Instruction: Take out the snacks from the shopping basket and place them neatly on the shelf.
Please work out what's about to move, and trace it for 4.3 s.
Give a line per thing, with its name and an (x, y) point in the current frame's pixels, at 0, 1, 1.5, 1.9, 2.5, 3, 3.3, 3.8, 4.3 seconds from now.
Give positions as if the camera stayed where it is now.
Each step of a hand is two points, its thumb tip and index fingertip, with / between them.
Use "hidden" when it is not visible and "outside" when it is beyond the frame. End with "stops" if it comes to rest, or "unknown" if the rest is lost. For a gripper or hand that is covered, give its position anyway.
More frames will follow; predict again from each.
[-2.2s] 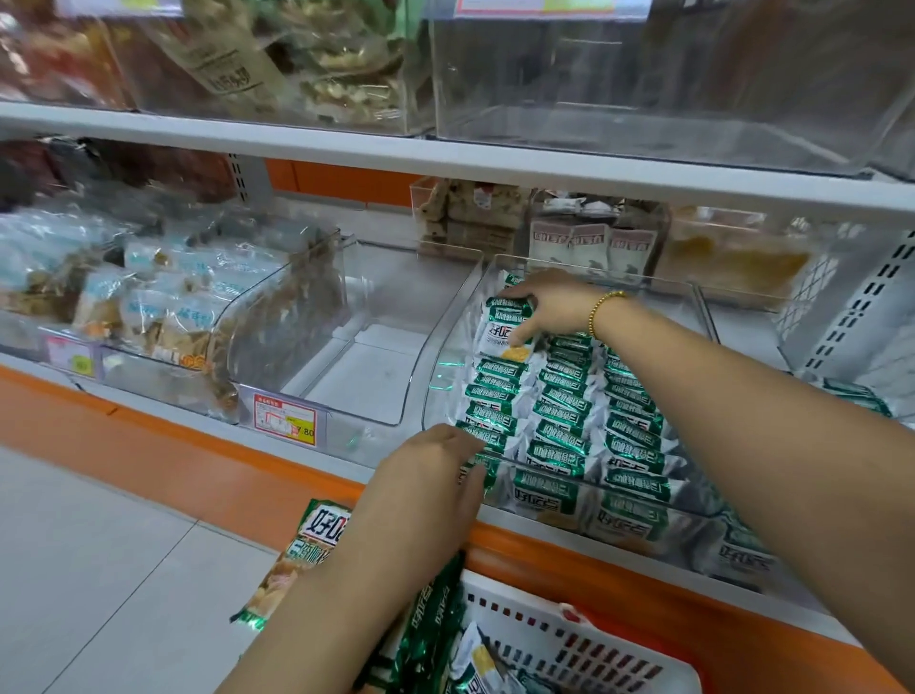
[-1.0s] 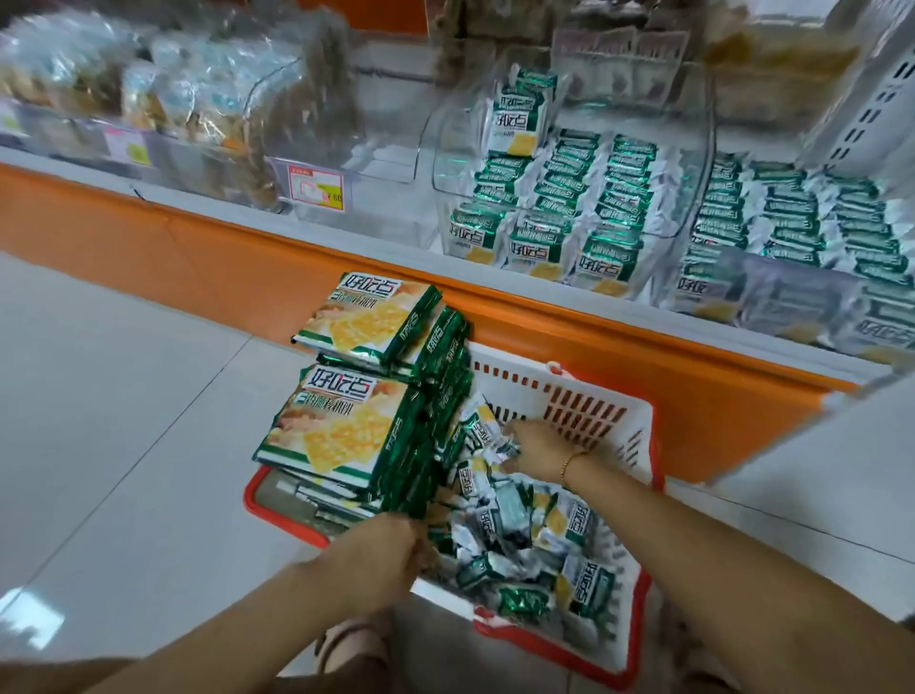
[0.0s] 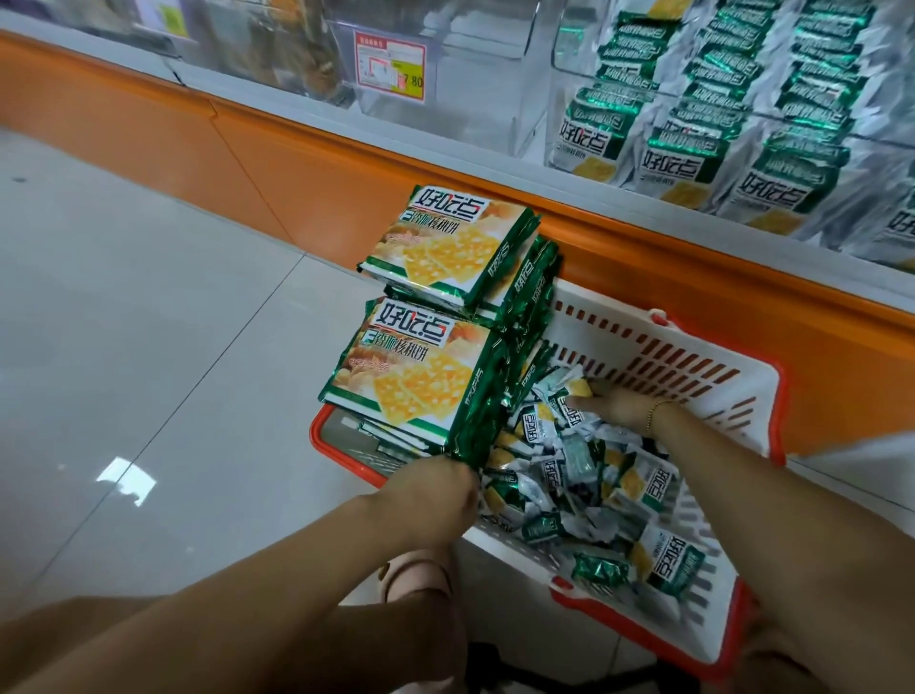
small green and white cracker packet: hidden (580, 407) (605, 333) (659, 248) (737, 87) outside outside (633, 37) outside
small green and white cracker packet: (570, 403) (634, 384) (757, 319) (838, 236) (775, 126) outside (662, 6) (636, 51) (707, 35)
left hand: (468, 491)/(452, 503) (602, 405)/(576, 427) (618, 355)/(604, 343) (658, 263)/(658, 267) (760, 29)/(768, 112) outside outside outside (599, 5)/outside
right hand: (563, 398)/(573, 387) (663, 405)/(604, 392) (793, 341)/(741, 324) outside/(823, 213) (809, 124)/(760, 70) outside outside (631, 76)/outside (692, 52)/outside

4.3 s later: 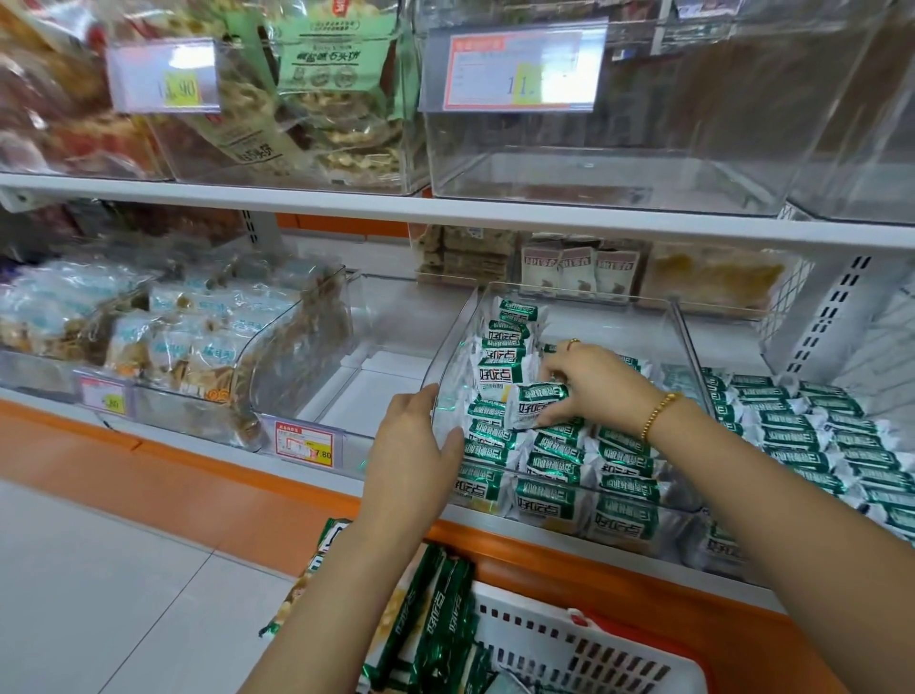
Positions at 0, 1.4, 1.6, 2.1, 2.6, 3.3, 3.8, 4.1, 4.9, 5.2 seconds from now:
small green and white cracker packet: (538, 403) (493, 376) (492, 377) (490, 378) (498, 400) (498, 400) (498, 400) (498, 400) hidden hidden
pair of green and white cracker packets: hidden hidden hidden hidden outside outside outside outside (517, 405) (485, 405)
left hand: (454, 418)/(432, 368) (455, 419)/(433, 366) (455, 420)/(433, 366) (470, 473)/(452, 420) outside outside outside outside (463, 462)/(433, 433) (447, 453)/(428, 407)
right hand: (529, 422)/(543, 384) (488, 394)/(495, 307) (485, 398)/(500, 318) (483, 395)/(498, 355) outside outside outside outside (500, 446)/(521, 365) (480, 427)/(473, 359)

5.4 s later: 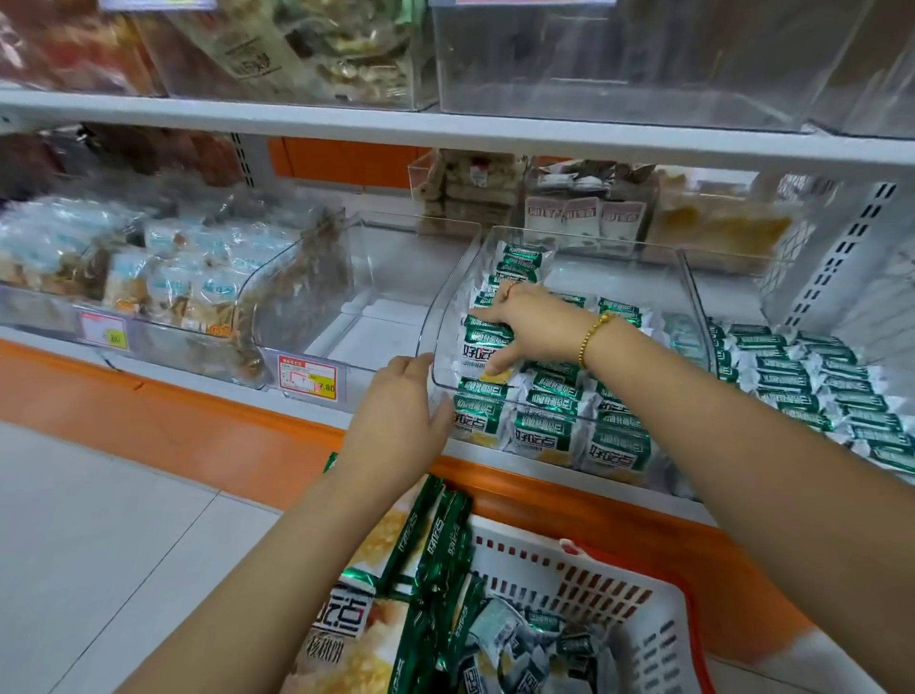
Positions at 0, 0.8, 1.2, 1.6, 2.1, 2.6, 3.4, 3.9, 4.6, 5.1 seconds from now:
pair of green and white cracker packets: hidden hidden outside outside outside (539, 658) (594, 611) (610, 488) (521, 350) (478, 354)
left hand: (449, 383)/(431, 334) outside outside outside outside (544, 652)/outside (579, 619)/(576, 582) (537, 454)/(538, 451) (461, 336)/(484, 336) (418, 373)/(413, 335)
right hand: (482, 369)/(466, 305) (498, 588)/(522, 591) outside outside outside outside/(529, 640) (621, 608)/(586, 549) (694, 554)/(655, 477) (533, 350)/(519, 331) (470, 363)/(477, 314)

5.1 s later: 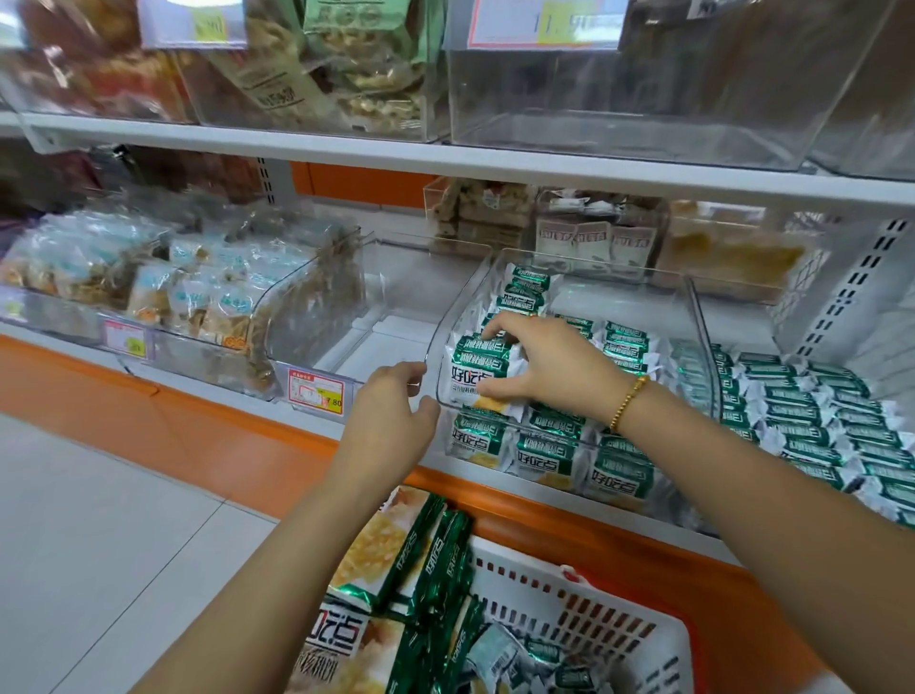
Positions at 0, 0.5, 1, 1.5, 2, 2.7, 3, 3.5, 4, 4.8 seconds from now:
pair of green and white cracker packets: hidden hidden hidden outside outside (535, 672) (545, 602) (631, 492) (623, 466) (586, 299)
left hand: (422, 392)/(419, 354) (428, 395)/(425, 350) (489, 531)/(467, 558) outside outside (507, 671)/(503, 658) (503, 630)/(504, 612) (569, 468)/(573, 479) (652, 496)/(595, 424) (524, 390)/(527, 359)
right hand: (473, 384)/(482, 335) (488, 412)/(457, 359) (482, 526)/(515, 558) outside outside outside/(536, 626) (598, 611)/(576, 552) (644, 531)/(630, 508) (646, 539)/(661, 383) (583, 321)/(610, 302)

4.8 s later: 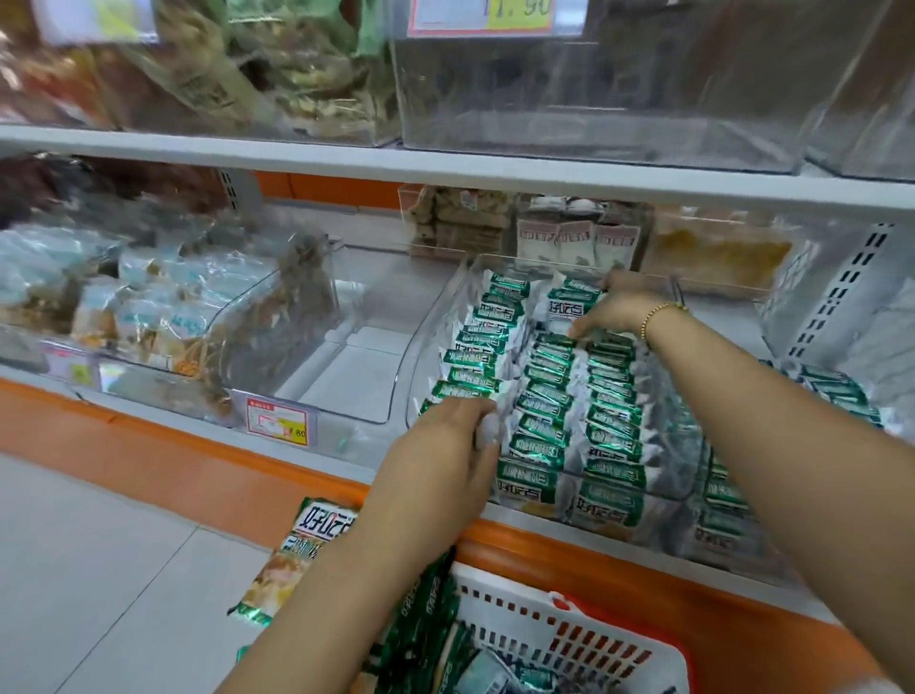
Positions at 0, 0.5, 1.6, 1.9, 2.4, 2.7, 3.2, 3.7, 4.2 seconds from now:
left hand: (499, 419)/(503, 382) (503, 429)/(510, 382) outside outside outside outside outside outside outside
right hand: (565, 332)/(594, 309) (549, 336)/(577, 295) outside/(567, 678) outside/(558, 668) outside/(567, 673) outside/(552, 688) outside/(558, 668) outside/(530, 685) outside

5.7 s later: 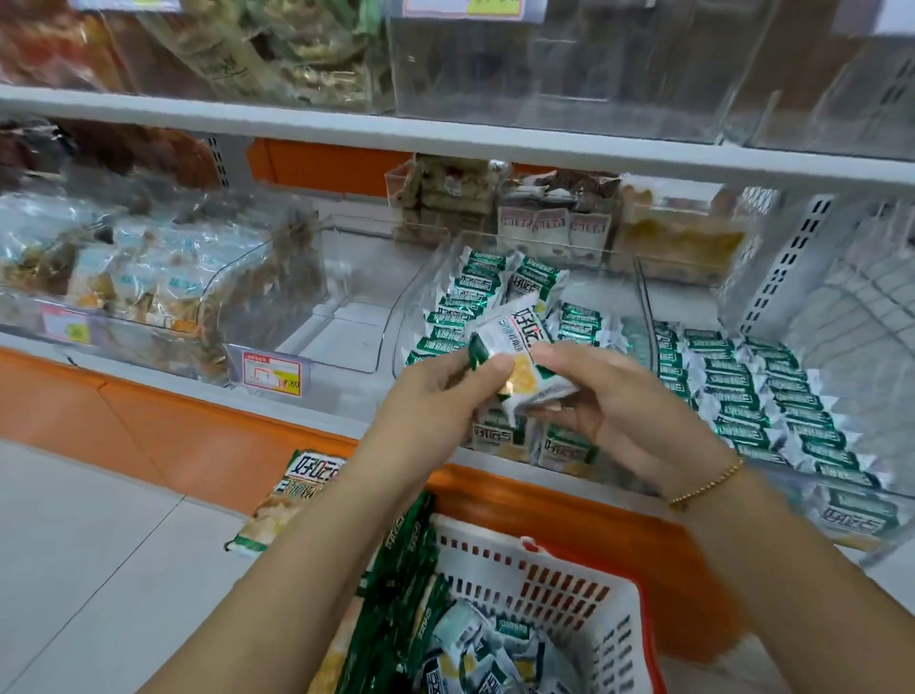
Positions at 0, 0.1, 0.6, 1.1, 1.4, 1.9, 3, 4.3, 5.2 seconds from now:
pair of green and white cracker packets: (518, 356) (524, 334) (543, 271) (523, 301) (523, 303) (525, 298) (528, 308) stops
small green and white cracker packet: hidden hidden hidden hidden hidden hidden (524, 669) (522, 600) (510, 550)
left hand: (507, 361)/(520, 371) (515, 344)/(527, 342) (474, 376)/(460, 322) (472, 371)/(463, 317) (472, 373)/(465, 319) (477, 378)/(461, 322) outside outside (496, 535)/(518, 553)
right hand: (529, 352)/(512, 360) (536, 328)/(515, 341) (543, 259)/(547, 271) (517, 302)/(524, 258) (521, 319)/(511, 264) (524, 315)/(522, 267) outside (534, 644)/(529, 644) (539, 598)/(540, 589)

